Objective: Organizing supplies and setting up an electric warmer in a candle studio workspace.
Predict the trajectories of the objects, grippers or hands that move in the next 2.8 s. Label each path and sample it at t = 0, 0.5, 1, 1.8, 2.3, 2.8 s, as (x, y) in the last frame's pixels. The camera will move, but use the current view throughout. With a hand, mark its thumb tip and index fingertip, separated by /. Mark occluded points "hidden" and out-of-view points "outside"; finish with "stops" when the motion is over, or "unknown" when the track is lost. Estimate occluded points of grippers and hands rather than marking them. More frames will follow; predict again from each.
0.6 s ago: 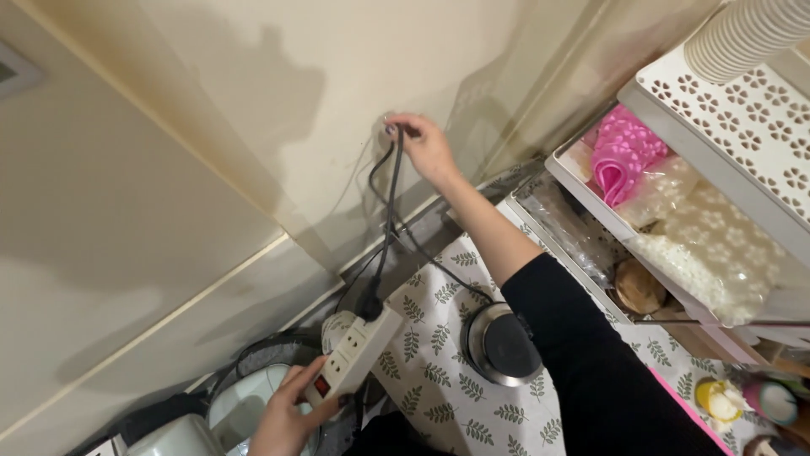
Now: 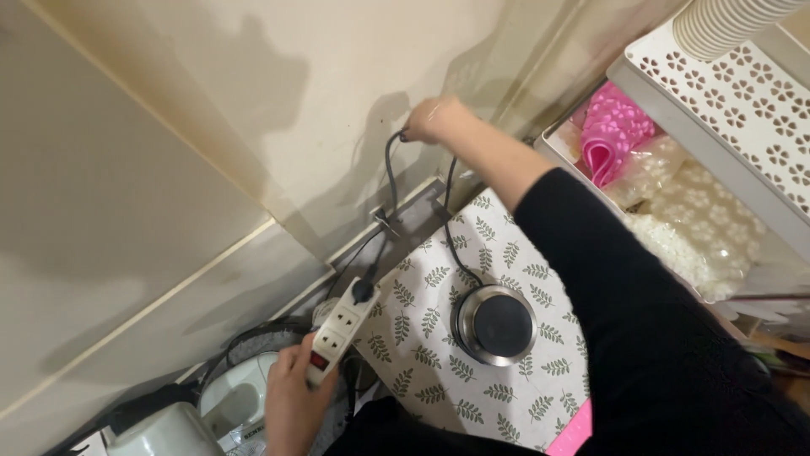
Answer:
white power strip: (340, 328) (382, 317) (395, 299) (395, 305) (396, 309) (388, 308)
black power cord with plug: (394, 142) (418, 148) (442, 193) stops
left hand: (335, 372)/(315, 334) (374, 358)/(357, 320) (382, 342)/(367, 303) (382, 349)/(368, 301) (371, 338)/(366, 317) (374, 340)/(358, 314)
right hand: (405, 138)/(403, 132) (421, 190)/(396, 171) (493, 258)/(479, 235) (531, 370)/(553, 338) (541, 395)/(555, 362) (552, 416)/(564, 384)

